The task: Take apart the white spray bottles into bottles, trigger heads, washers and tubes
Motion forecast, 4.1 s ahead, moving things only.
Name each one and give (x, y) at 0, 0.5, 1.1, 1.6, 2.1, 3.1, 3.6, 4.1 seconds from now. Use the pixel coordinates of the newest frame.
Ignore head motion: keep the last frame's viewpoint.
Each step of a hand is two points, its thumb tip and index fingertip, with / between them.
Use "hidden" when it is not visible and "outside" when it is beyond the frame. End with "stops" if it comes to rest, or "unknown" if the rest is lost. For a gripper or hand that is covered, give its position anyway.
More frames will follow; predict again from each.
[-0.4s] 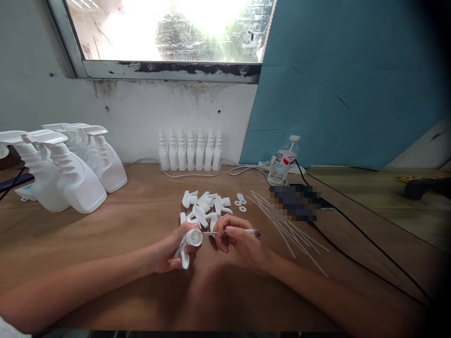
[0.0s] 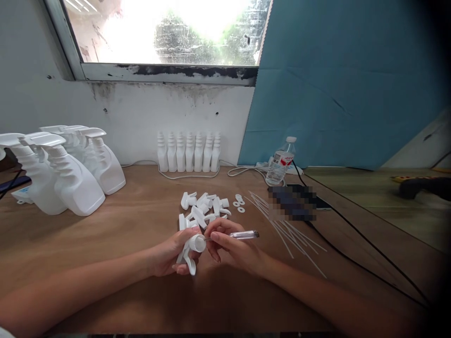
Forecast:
clear-handled screwdriver: (235, 236) (248, 256) (259, 198) (257, 200) (255, 199) (256, 196) (263, 194) (234, 180)
white trigger head: (192, 249) (193, 255) (183, 257) (196, 264) (196, 260) (198, 250) stops
white washer: (201, 244) (208, 249) (243, 198) (243, 200) (238, 199) (240, 199) hidden hidden
white plastic bottle: (78, 187) (78, 187) (78, 187) (78, 187) (78, 187) (78, 187) (78, 187) (113, 203)
white trigger head: (45, 142) (45, 142) (45, 142) (45, 142) (45, 142) hidden hidden (132, 146)
left hand: (200, 227)/(199, 244) (204, 230)/(202, 247) (190, 276)/(200, 251) (196, 290)/(214, 260) (197, 280)/(214, 254) (105, 135)/(93, 123) unknown
right hand: (213, 235)/(209, 238) (209, 255)/(219, 254) (239, 198)/(246, 199) (241, 199)/(244, 197) (239, 197)/(241, 196) (240, 192)/(239, 196) (248, 183)/(241, 192) (211, 181)/(210, 177)

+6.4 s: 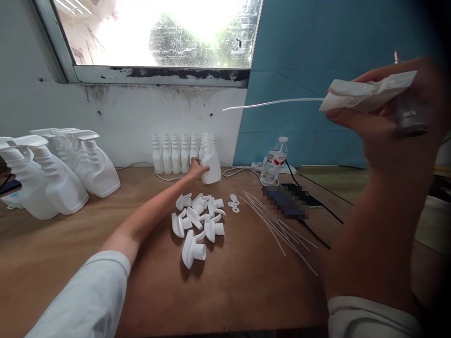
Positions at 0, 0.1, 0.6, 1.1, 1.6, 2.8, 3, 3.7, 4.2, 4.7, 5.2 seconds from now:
clear-handled screwdriver: (397, 102) (404, 100) (396, 95) (296, 185) (227, 247) (260, 188) (260, 192) (232, 254) (242, 254) (237, 246) (235, 256)
white trigger head: (355, 99) (360, 95) (352, 92) (262, 182) (197, 247) (193, 250) (190, 245) (187, 239) stops
thin white dip tube: (267, 108) (272, 104) (284, 105) (268, 158) (252, 210) (277, 215) (280, 218) hidden hidden hidden hidden
white washer: hidden hidden hidden hidden hidden hidden hidden (190, 242) (199, 255) (201, 247) (198, 242)
left hand: (205, 161)/(202, 159) (212, 161)/(208, 159) (219, 164)/(211, 160) (218, 197)/(212, 194) (188, 234)/(204, 270) (197, 261)/(203, 253) (192, 253)/(204, 248) (190, 227)/(189, 249) (197, 240)/(191, 246) (196, 242)/(190, 242) (191, 238)/(188, 240)

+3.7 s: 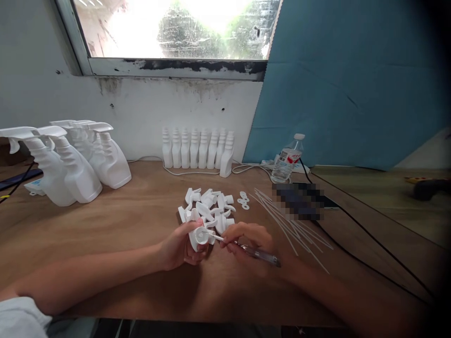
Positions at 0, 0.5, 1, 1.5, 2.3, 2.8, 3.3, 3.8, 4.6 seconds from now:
clear-handled screwdriver: (247, 250) (257, 251) (251, 243) (249, 252) (250, 259) (252, 259) (254, 254) (253, 248) (253, 244)
white trigger head: (199, 233) (199, 237) (200, 236) (200, 235) (201, 234) (201, 234) (202, 234) (201, 240) (204, 248)
white washer: (202, 236) (211, 249) (213, 242) (209, 237) (210, 236) (208, 236) (211, 236) (208, 243) (214, 251)
left hand: (202, 221)/(200, 242) (209, 234)/(203, 240) (208, 236)/(201, 236) (203, 232)/(200, 234) (201, 232)/(199, 232) (203, 230)/(201, 233) (205, 232)/(204, 234) (202, 235)/(202, 236) (211, 242)/(211, 249)
right hand: (231, 246)/(226, 247) (233, 240)/(233, 250) (234, 233)/(233, 243) (232, 239)/(232, 254) (234, 246)/(228, 261) (234, 244)/(231, 262) (234, 239)/(234, 257) (237, 239)/(239, 256) (215, 254)/(227, 247)

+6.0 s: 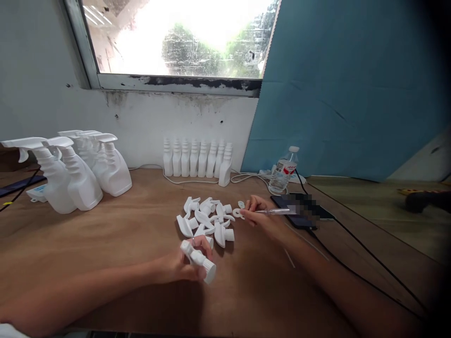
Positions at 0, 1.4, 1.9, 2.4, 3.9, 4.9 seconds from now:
clear-handled screwdriver: (273, 211) (275, 206) (275, 204) (275, 205) (176, 187) (146, 184)
white trigger head: (199, 260) (172, 210) stops
white plastic bottle: (82, 184) (82, 184) (83, 181) hidden (141, 179) (141, 177)
white trigger head: (60, 144) (60, 144) (60, 144) hidden (130, 143) (132, 143)
group of white spray bottles: (85, 167) (85, 167) (85, 167) hidden (106, 167) (113, 168)
white and blue power strip: (37, 194) (37, 194) (37, 194) (37, 194) (37, 194) (59, 186)
left hand: (206, 272)/(206, 260) (92, 175)/(83, 166) (87, 185)/(70, 181) unknown
right hand: (240, 211)/(254, 214) (254, 200)/(254, 200) (257, 199)/(258, 200) (256, 199)/(255, 201) (164, 197)/(169, 181) (133, 193)/(147, 174)

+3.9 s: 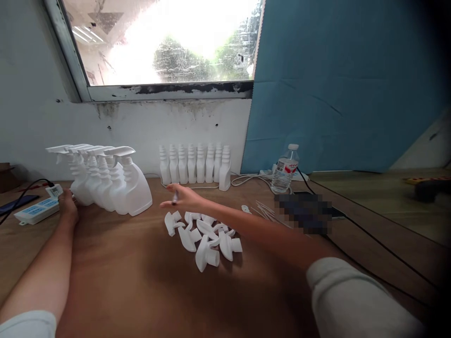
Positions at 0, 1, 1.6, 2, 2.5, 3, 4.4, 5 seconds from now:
clear-handled screwdriver: (175, 196) (143, 195) (143, 194) (184, 172) (241, 161) (255, 161) (248, 169) (256, 161)
white plastic bottle: (136, 191) (136, 189) (139, 192) (162, 170) (194, 173) (192, 170) (190, 183) (183, 193)
white trigger head: (121, 153) (123, 153) (127, 151) (168, 89) (243, 128) (240, 172) (239, 171) (246, 166)
white and blue power strip: (39, 210) (44, 206) (52, 204) stops
left hand: (76, 185)/(75, 185) (84, 186)/(87, 186) unknown
right hand: (162, 208)/(166, 190) (128, 207)/(144, 184) (131, 205)/(145, 184) (161, 188)/(172, 158) (221, 161)/(215, 159) (232, 166)/(227, 166) (229, 178)/(223, 170) (236, 174)/(230, 174)

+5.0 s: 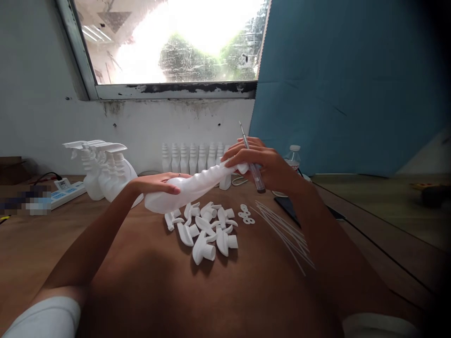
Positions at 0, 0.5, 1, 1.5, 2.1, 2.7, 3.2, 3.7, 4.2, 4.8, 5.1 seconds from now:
clear-handled screwdriver: (252, 161) (399, 107) (412, 118) (380, 115) (271, 140) (250, 153) (243, 167) (262, 193) (241, 244) (228, 267) (235, 256)
white plastic bottle: (182, 191) (194, 167) (207, 170) stops
white trigger head: (241, 166) (358, 117) (372, 119) (343, 122) (244, 156) (224, 131) (206, 140) (189, 233) (191, 237) (195, 239) (193, 243)
thin white dip tube: hidden (275, 124) (284, 126) (282, 112) (212, 182) (246, 186) (271, 212) (288, 227) hidden hidden hidden
left hand: (181, 194)/(196, 181) (193, 168)/(198, 158) (211, 168)/(212, 162) (209, 169)/(209, 161) (240, 165)/(242, 136) (214, 140)/(211, 140) (217, 144)/(207, 145) (194, 218)/(198, 232) (194, 227)/(195, 248) (194, 229)/(195, 242) (195, 230)/(194, 248)
right hand: (232, 173)/(227, 173) (338, 123)/(344, 121) (354, 127)/(365, 115) (317, 135)/(355, 103) (241, 168)/(243, 143) (225, 149)/(229, 151) (222, 153)/(247, 168) (249, 188)/(257, 193) (217, 240)/(217, 239) (212, 255)/(219, 265) (219, 249)/(222, 258)

